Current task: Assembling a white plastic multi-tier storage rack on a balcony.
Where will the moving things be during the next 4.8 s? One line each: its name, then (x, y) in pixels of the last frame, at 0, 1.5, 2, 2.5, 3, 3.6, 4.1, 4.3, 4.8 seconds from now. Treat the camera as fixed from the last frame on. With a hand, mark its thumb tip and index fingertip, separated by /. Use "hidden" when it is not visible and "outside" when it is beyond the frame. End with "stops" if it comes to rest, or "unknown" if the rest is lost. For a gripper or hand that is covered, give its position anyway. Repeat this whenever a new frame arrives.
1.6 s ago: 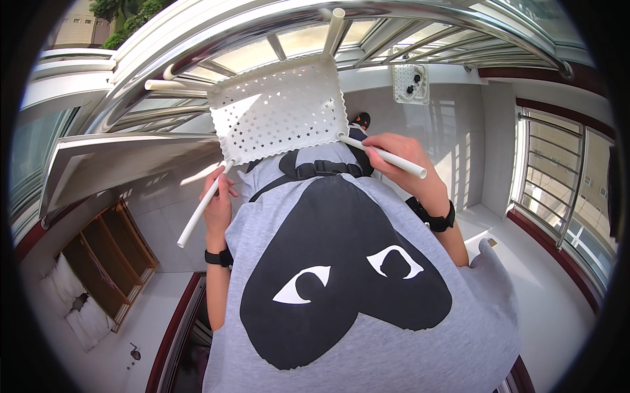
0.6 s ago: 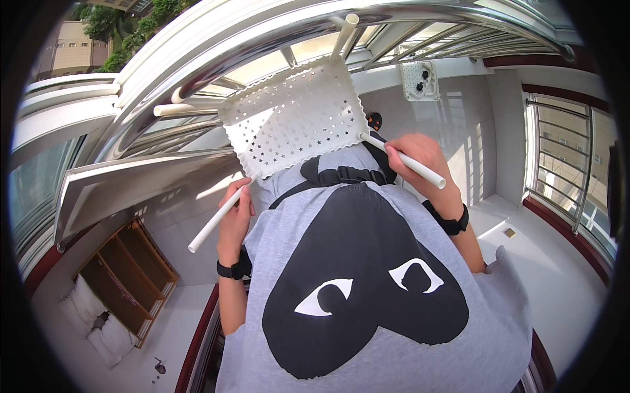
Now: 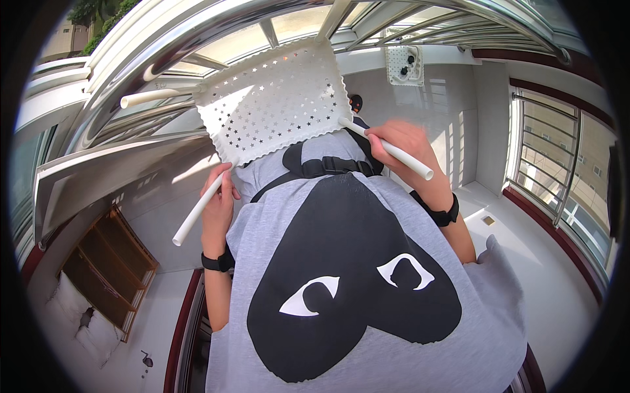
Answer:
white multi-tier rack frame with poles: (274, 102) (277, 101) (259, 86) (249, 85) (254, 84) (277, 65) (257, 69) (255, 80) (387, 102)
white star-perforated tray: (405, 65) (405, 65) (405, 65) (405, 65) (405, 65) (410, 60) (478, 92) (504, 86) (502, 117)
left hand: (229, 178)/(234, 171) (230, 175)/(233, 169) (210, 164)/(208, 153) (219, 109)/(213, 97) (238, 74)/(228, 67) (274, 36)/(261, 30) (273, 68)/(262, 60) (287, 110)/(275, 101) (378, 139)/(368, 128)
right hand: (375, 146)/(376, 144) (345, 140)/(357, 139) (374, 103)/(369, 93) (386, 76)/(381, 79) (381, 69)/(381, 75) (384, 95)/(382, 94) (450, 142)/(444, 135) (496, 149)/(492, 138) (520, 137)/(513, 125)

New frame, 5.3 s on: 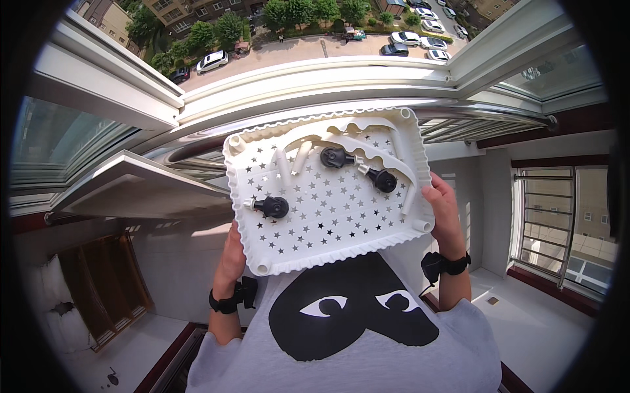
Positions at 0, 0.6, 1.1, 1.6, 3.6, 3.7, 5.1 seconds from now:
white star-perforated tray: (328, 192) (319, 218) (349, 202) (360, 189) (419, 215) (419, 212) (421, 258)
left hand: (237, 223)/(259, 211) (274, 258)/(269, 224) (311, 287)/(286, 227) (306, 289)/(308, 251) (273, 261)/(292, 236) (272, 261)/(290, 234) (272, 275)/(275, 240)
right hand: (428, 194)/(414, 177) (452, 216)/(429, 201) (447, 205)/(428, 187) (445, 203)/(428, 184) (450, 188)/(419, 149) (451, 186)/(419, 148) (447, 193)/(418, 160)

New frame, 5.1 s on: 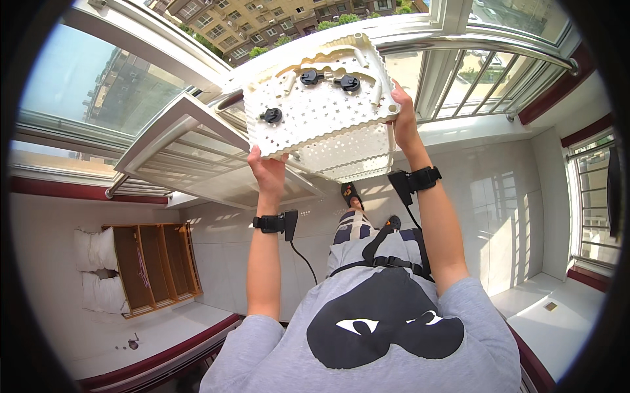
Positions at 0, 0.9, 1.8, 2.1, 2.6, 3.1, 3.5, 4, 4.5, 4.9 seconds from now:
white star-perforated tray: (317, 98) (321, 112) (321, 89) (326, 80) (326, 80) (330, 80) (327, 81) (330, 86) (323, 89) (316, 89)
left hand: (252, 145)/(264, 130) (270, 153)/(288, 146) (250, 142)/(268, 132) (252, 130)/(273, 123) (248, 130)/(270, 135) (251, 128)/(273, 133) (255, 129)/(276, 131) (256, 128)/(277, 129) (253, 129)/(272, 121) (257, 128)/(280, 125)
right hand: (397, 91)/(384, 78) (418, 103)/(401, 89) (395, 78)/(382, 67) (396, 72)/(390, 55) (397, 78)/(385, 59) (409, 66)/(385, 62) (404, 64)/(380, 63) (396, 66)/(378, 64) (387, 72)/(385, 63) (383, 72)/(380, 69)

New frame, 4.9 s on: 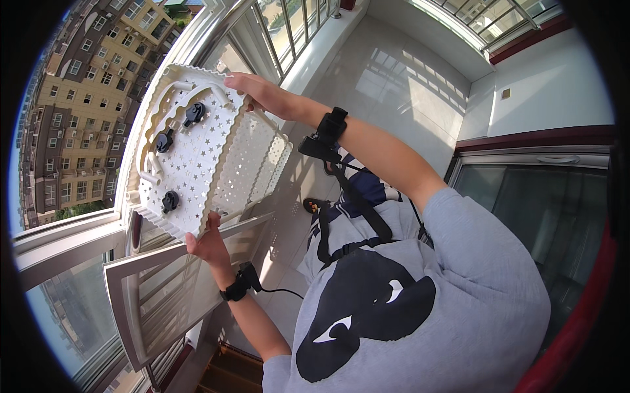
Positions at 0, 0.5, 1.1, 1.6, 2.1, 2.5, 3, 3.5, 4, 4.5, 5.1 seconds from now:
white star-perforated tray: (189, 152) (182, 138) (181, 134) (189, 141) (187, 142) (189, 138) (200, 167) (202, 158) (183, 168) stops
white curved handle: (157, 106) (157, 106) (157, 106) (157, 106) (157, 106) (157, 106) (157, 106) (157, 106) (157, 106) (151, 141) (110, 252)
white curved handle: (175, 113) (175, 113) (175, 113) (175, 113) (175, 113) (175, 113) (175, 113) (175, 113) (175, 113) (181, 126) (180, 122)
left hand: (184, 236)/(197, 211) (188, 227)/(205, 218) (191, 224)/(206, 216) (188, 230)/(196, 208) (184, 228)/(205, 233) (182, 228)/(195, 207) (196, 241)/(199, 217) (199, 247)/(187, 220) (157, 222)/(132, 216) (150, 187)/(144, 188) (132, 293)/(123, 283)
right hand: (227, 76)/(222, 77) (232, 58)/(218, 75) (229, 67)/(219, 75) (238, 75)/(228, 77) (236, 71)/(237, 91) (238, 77)/(226, 67) (228, 99)/(233, 94) (226, 91)/(231, 88) (204, 116)/(188, 100) (208, 110)/(193, 103) (193, 103)/(204, 90)

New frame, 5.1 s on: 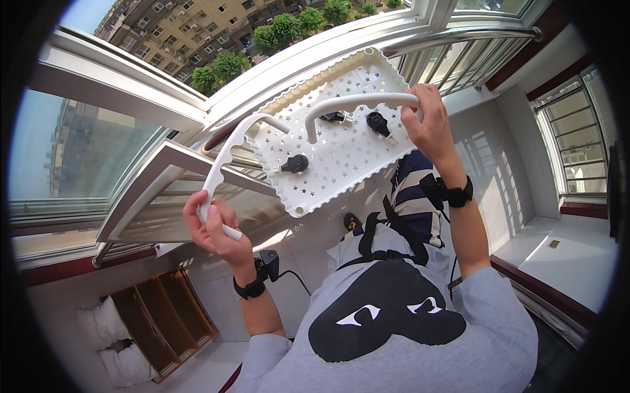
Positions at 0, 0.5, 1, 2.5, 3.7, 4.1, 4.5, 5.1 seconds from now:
white curved handle: (222, 157) (252, 160) (225, 190) (229, 149) (256, 171) (259, 161) (257, 151) (255, 150)
white curved handle: (362, 100) (378, 73) (378, 71) (379, 69) (397, 75) (420, 76) (405, 61) (412, 61)
left hand: (212, 210)/(205, 192) (299, 213)/(275, 193) (292, 210)/(274, 207) (244, 182)/(228, 158) (262, 204)/(249, 182) (267, 194)/(253, 172) (282, 175)/(263, 156) (276, 178)/(257, 154)
right hand: (401, 105)/(410, 102) (398, 99)/(409, 110) (399, 96)/(411, 108) (403, 96)/(416, 107) (417, 109)/(411, 106) (434, 111)/(433, 81) (433, 100)/(425, 77) (448, 100)/(446, 65)

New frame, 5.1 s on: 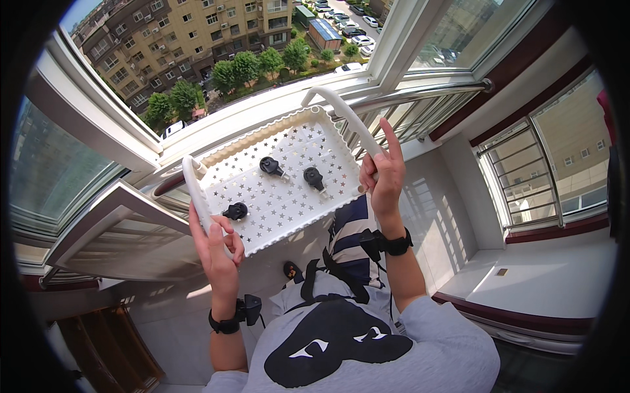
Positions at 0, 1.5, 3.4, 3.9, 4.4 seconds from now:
white curved handle: (196, 195) (196, 192) (208, 205) stops
white curved handle: (350, 117) (354, 123) (329, 114) (343, 150) (343, 149)
left hand: (214, 225)/(198, 199) (213, 219)/(198, 195) (197, 154)/(213, 145) (189, 164)/(200, 150) (190, 162)/(203, 154)
right hand: (380, 155)/(382, 121) (378, 155)/(366, 132) (317, 123)/(325, 101) (311, 113)/(310, 112) (312, 109)/(309, 107)

